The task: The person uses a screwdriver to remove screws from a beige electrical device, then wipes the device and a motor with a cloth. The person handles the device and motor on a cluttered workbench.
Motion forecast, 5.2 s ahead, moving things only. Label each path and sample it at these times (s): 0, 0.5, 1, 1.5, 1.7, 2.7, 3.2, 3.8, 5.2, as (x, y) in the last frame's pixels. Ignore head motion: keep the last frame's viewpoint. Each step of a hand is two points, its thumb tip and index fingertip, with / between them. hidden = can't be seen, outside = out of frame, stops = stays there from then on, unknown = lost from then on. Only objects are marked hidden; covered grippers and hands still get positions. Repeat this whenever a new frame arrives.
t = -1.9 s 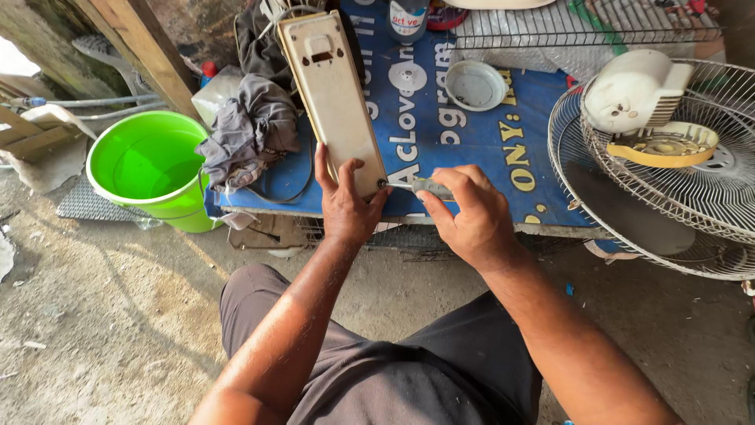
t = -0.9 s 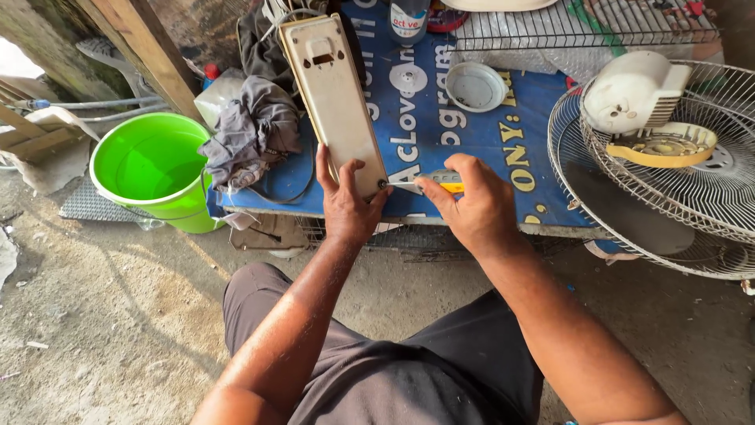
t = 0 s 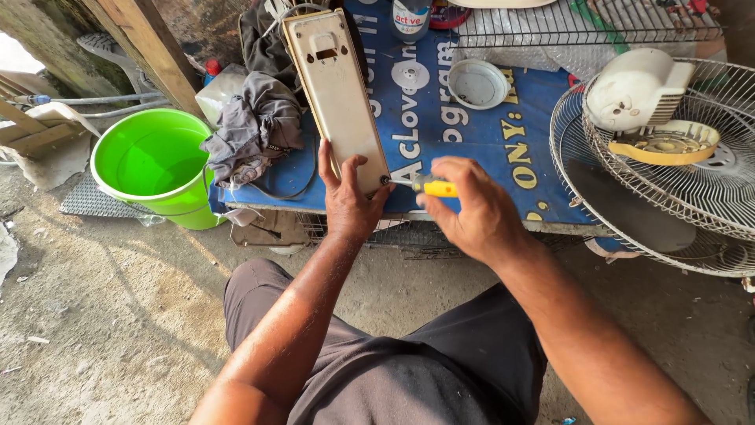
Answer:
left hand: (392, 189)/(362, 156) (383, 193)/(359, 157) (367, 198)/(354, 163) (362, 185)/(338, 155) (363, 182)/(362, 165) (362, 180)/(361, 164) stops
right hand: (422, 201)/(440, 173) (430, 192)/(456, 172) (441, 207)/(446, 172) (456, 193)/(428, 180) (457, 195)/(423, 180) (436, 195)/(428, 181) (450, 200)/(438, 181) (437, 171)/(437, 175) (448, 164)/(459, 164)

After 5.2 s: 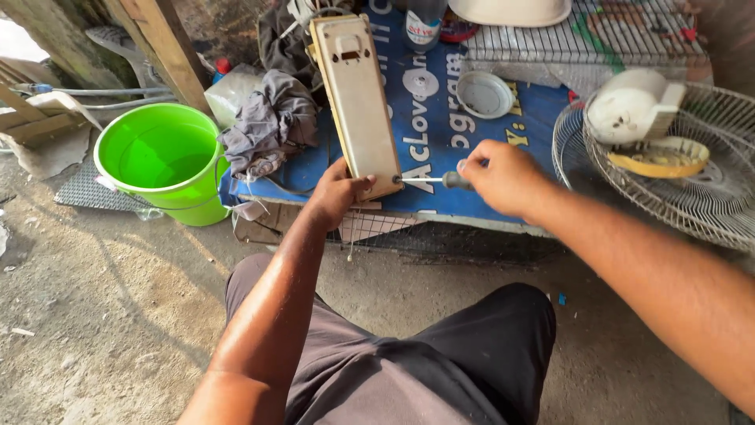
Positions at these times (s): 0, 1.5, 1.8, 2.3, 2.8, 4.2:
yellow and gray screwdriver: (452, 181) (478, 187) (476, 193) (458, 196) (446, 179) (443, 179)
left hand: (372, 177)/(369, 162) (399, 190)/(395, 184) (397, 195)/(394, 174) (397, 192)/(393, 182) (368, 164)/(359, 148) (402, 187)/(407, 176)
right hand: (460, 169)/(470, 170) (479, 194)/(490, 180) (479, 199)/(485, 184) (460, 208)/(468, 188) (438, 186)/(458, 185) (446, 185)/(469, 183)

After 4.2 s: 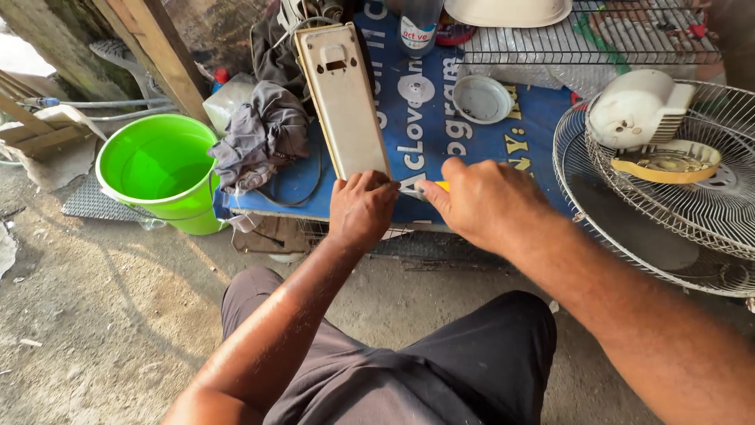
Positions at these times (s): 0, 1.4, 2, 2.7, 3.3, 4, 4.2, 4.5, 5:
yellow and gray screwdriver: (434, 188) (434, 189) (465, 191) (464, 199) (464, 195) (412, 204) (410, 202) (401, 213) (396, 213)
left hand: (395, 196)/(400, 185) (393, 197)/(394, 190) (394, 192)/(388, 192) (347, 194)/(347, 191) (358, 206)/(357, 200) stops
right hand: (437, 194)/(461, 191) (427, 208)/(434, 168) (477, 202)/(473, 182) (478, 206)/(475, 188) (479, 202)/(476, 184) (430, 221)/(424, 199) (426, 219)/(419, 199) (413, 233)/(401, 226) (410, 230)/(396, 222)

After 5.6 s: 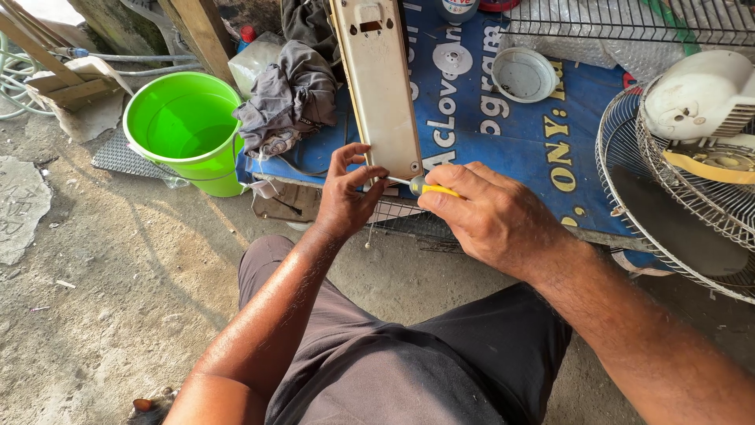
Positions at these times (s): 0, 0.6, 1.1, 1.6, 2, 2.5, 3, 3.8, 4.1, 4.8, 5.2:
yellow and gray screwdriver: (429, 188) (412, 180) (428, 183) (429, 177) (426, 176) (430, 177) (426, 176) (424, 171) (405, 184) (422, 177) (413, 187)
left hand: (387, 184)/(386, 174) (377, 168)/(352, 130) (384, 168)/(373, 147) (385, 167)/(375, 156) (384, 158)/(374, 155) stops
right hand: (435, 208)/(428, 195) (415, 199)/(418, 169) (425, 198)/(434, 166) (424, 193)/(443, 157) (414, 193)/(433, 158) (419, 181)/(438, 144) (414, 186)/(432, 151) (418, 185)/(434, 146) (403, 207)/(399, 187) (408, 187)/(429, 154) (405, 209)/(397, 188)

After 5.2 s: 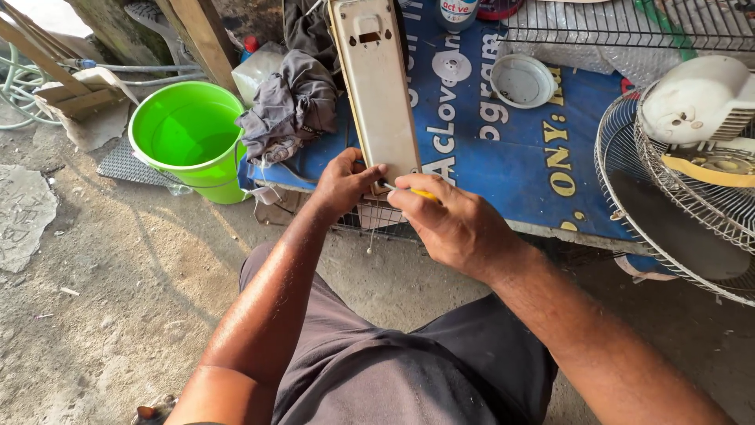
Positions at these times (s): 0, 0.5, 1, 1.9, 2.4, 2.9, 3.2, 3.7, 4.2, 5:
yellow and gray screwdriver: (413, 194) (415, 192) (406, 198) (398, 201) (400, 200) (403, 204) (410, 214) (554, 156) (547, 167) (552, 163)
left hand: (383, 166)/(376, 163) (385, 167)/(376, 165) (385, 166)/(376, 165) (383, 164)/(377, 162) (383, 164)/(375, 162) (384, 167)/(376, 167) (383, 167)/(377, 166) (388, 193)/(381, 178) (385, 190)/(375, 179) (478, 129)/(476, 119)
right hand: (406, 215)/(397, 194) (409, 215)/(424, 173) (400, 213)/(414, 187) (409, 221)/(395, 208) (390, 220)/(406, 182) (399, 219)/(406, 206) (401, 222)/(408, 208) (572, 152)/(600, 142) (561, 166)/(581, 163) (558, 167)/(574, 165)

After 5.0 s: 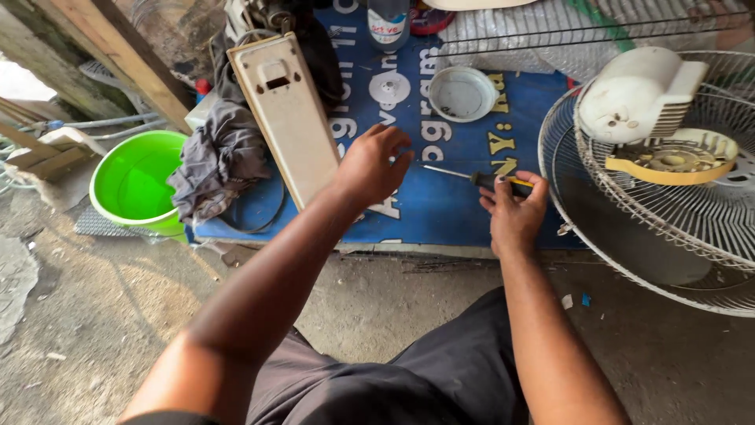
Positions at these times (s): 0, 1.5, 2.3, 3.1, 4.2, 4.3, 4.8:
yellow and gray screwdriver: (486, 181) (461, 186) (446, 162) stops
left hand: (409, 156)/(406, 146) (388, 173)/(391, 172) (377, 211)/(384, 205) (357, 209)/(363, 205) (338, 205)/(340, 204) (327, 202)/(327, 200) (325, 195)/(285, 173)
right hand: (500, 178)/(517, 173) (464, 186)/(484, 174) (386, 210)/(379, 189) (370, 211)/(364, 202) (368, 202)/(365, 196) (374, 196)/(370, 188) (389, 191)/(385, 185)

